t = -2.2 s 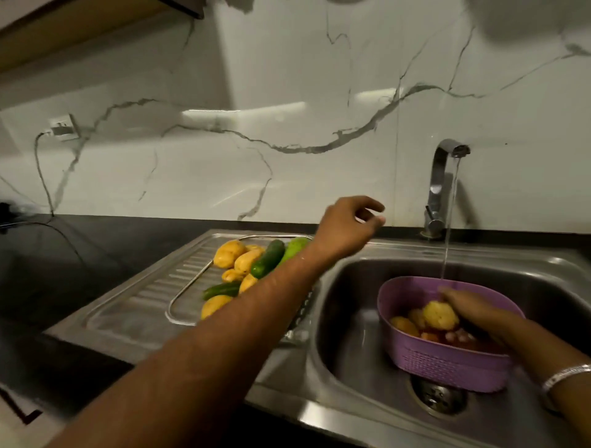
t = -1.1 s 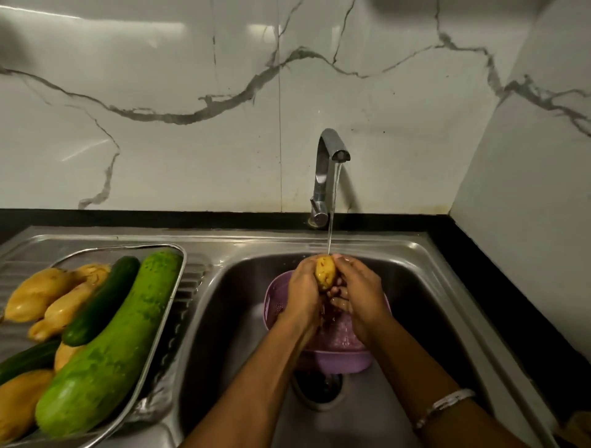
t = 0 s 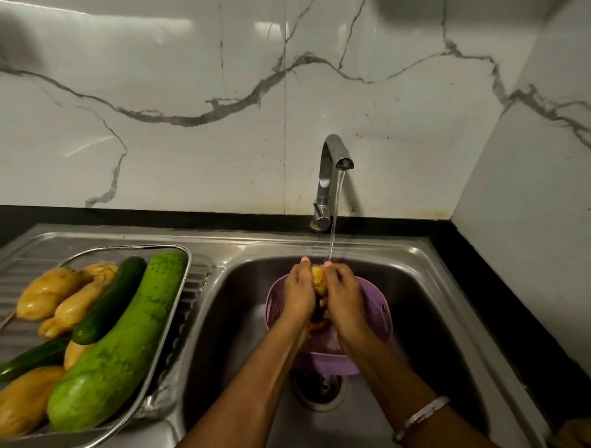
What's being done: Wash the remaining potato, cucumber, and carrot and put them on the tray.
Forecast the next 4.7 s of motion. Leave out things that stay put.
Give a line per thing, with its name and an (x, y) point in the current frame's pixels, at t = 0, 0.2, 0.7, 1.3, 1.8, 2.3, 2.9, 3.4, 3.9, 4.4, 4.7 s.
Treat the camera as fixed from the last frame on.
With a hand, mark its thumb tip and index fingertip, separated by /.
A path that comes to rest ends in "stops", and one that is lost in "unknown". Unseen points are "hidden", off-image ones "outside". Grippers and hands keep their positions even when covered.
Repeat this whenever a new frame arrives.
small yellow potato: (319, 279) (318, 282) (328, 283) (329, 285) (334, 283) (327, 275) (333, 274) (326, 279) (327, 274) (332, 276) (329, 272)
left hand: (307, 257)/(321, 267) (302, 263)/(324, 283) (315, 265)/(335, 280) (320, 268)/(342, 274) (327, 277)/(338, 275) (333, 272)/(335, 270) (330, 271)/(337, 266) (328, 263)/(324, 269) (334, 268)/(330, 264) (333, 270)/(334, 264) (339, 274)/(334, 263)
right hand: (328, 263)/(320, 267) (327, 267)/(320, 273) (333, 267)/(326, 267) (325, 270)/(323, 262) (340, 277)/(334, 265) (336, 277)/(330, 262) (340, 273)/(338, 254) (330, 278)/(327, 258) (338, 276)/(333, 256) (341, 277)/(337, 260) (342, 275)/(336, 255)

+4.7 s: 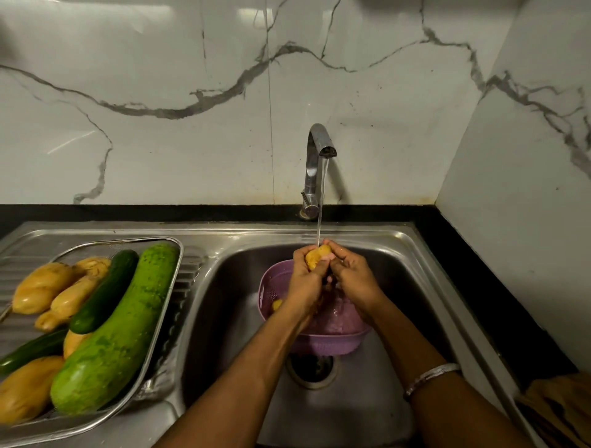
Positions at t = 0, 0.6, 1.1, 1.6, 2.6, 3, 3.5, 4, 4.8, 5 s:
small yellow potato: (318, 258) (321, 264) (322, 267) (328, 267) (321, 267) (318, 263) (319, 262) (316, 272) (311, 263) (314, 264)
left hand: (328, 259)/(322, 249) (315, 255)/(317, 257) (314, 255)/(321, 259) (325, 261)/(330, 255) (329, 272)/(330, 257) (337, 270)/(318, 260) (303, 249)/(318, 251) (299, 268)/(311, 270) (299, 258)/(305, 252) (302, 260)/(308, 257)
right hand: (330, 260)/(325, 241) (325, 253)/(322, 242) (326, 247)/(320, 251) (335, 245)/(326, 251) (326, 255)/(319, 263) (330, 247)/(317, 248) (330, 249)/(319, 258) (315, 262)/(316, 255) (317, 255)/(312, 245) (318, 251)/(318, 244)

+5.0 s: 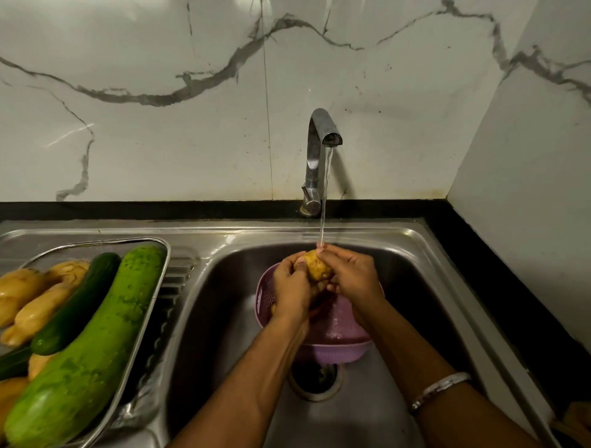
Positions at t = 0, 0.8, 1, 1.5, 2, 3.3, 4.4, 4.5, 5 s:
left hand: (303, 261)/(310, 257) (307, 259)/(315, 256) (300, 256)/(308, 251) (298, 262)/(306, 255) (304, 262)/(310, 253) (308, 261)/(316, 260) (303, 256)/(311, 263) (301, 254)/(308, 261) (303, 256)/(314, 269)

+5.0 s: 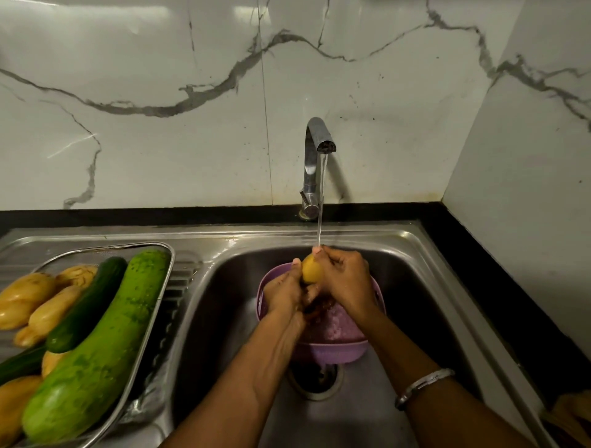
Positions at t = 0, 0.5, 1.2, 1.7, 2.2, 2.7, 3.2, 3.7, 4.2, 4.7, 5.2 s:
small yellow potato: (312, 269) (324, 266) (328, 277) hidden hidden hidden hidden (320, 258) (320, 265) (320, 271) (324, 270)
left hand: (302, 258)/(312, 271) (310, 258)/(320, 265) (322, 255)/(321, 266) (309, 253)/(330, 273) (301, 264)/(321, 275) (315, 249)/(321, 252) (304, 256)/(326, 266) (321, 258)/(326, 261) (306, 255)/(328, 266) (316, 263)/(330, 268) (311, 254)/(329, 267)
right hand: (318, 249)/(314, 250) (329, 244)/(325, 258) (323, 257)/(317, 249) (322, 252)/(309, 248) (310, 259)/(301, 246) (323, 245)/(311, 252) (313, 255)/(306, 244) (327, 251)/(315, 260) (307, 253)/(299, 250) (323, 255)/(314, 269) (336, 252)/(323, 262)

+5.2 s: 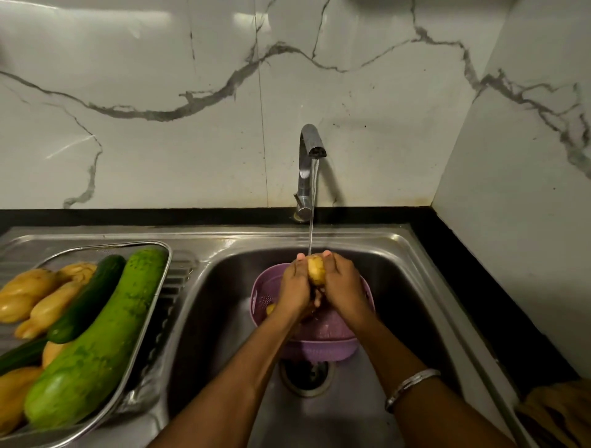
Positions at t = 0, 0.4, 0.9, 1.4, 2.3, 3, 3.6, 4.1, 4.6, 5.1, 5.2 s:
small yellow potato: (316, 270) (319, 269) (314, 267) (309, 269) (325, 287) (168, 220) (79, 254) (83, 250) stops
small orange carrot: hidden hidden hidden hidden hidden (306, 316) (306, 316) (306, 316) (312, 297) (318, 276) (316, 275)
left hand: (304, 254)/(321, 267) (315, 252)/(325, 255) (307, 252)/(315, 253) (294, 260)/(301, 256) (320, 270)/(315, 289) (173, 234)/(162, 202) (69, 260)/(72, 225) (285, 259)/(283, 246) (322, 310)/(320, 304) (306, 261)/(313, 278) (304, 255)/(310, 277)
right hand: (328, 253)/(315, 263) (332, 249)/(323, 254) (325, 250)/(316, 252) (334, 243)/(317, 263) (339, 257)/(336, 272) (303, 282)/(298, 304) (300, 294)/(298, 309) (326, 285)/(331, 303) (322, 286)/(331, 299) (310, 287)/(305, 285) (305, 281)/(300, 280)

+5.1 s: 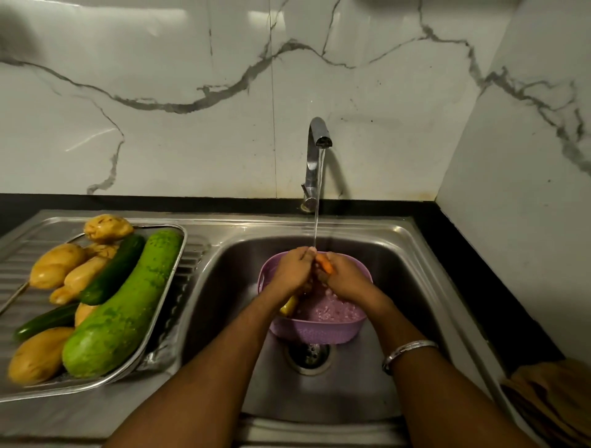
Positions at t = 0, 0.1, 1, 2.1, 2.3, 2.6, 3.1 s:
left hand: (311, 247)/(318, 264) (309, 242)/(314, 263) (324, 257)/(332, 256) (303, 233)/(318, 246) (314, 240)/(323, 243) (306, 243)/(314, 251) (313, 245)/(328, 259)
right hand: (314, 273)/(310, 270) (310, 266)/(304, 266) (317, 273)/(331, 241) (309, 249)/(309, 244) (324, 244)/(322, 247) (318, 251)/(316, 266) (317, 251)/(315, 245)

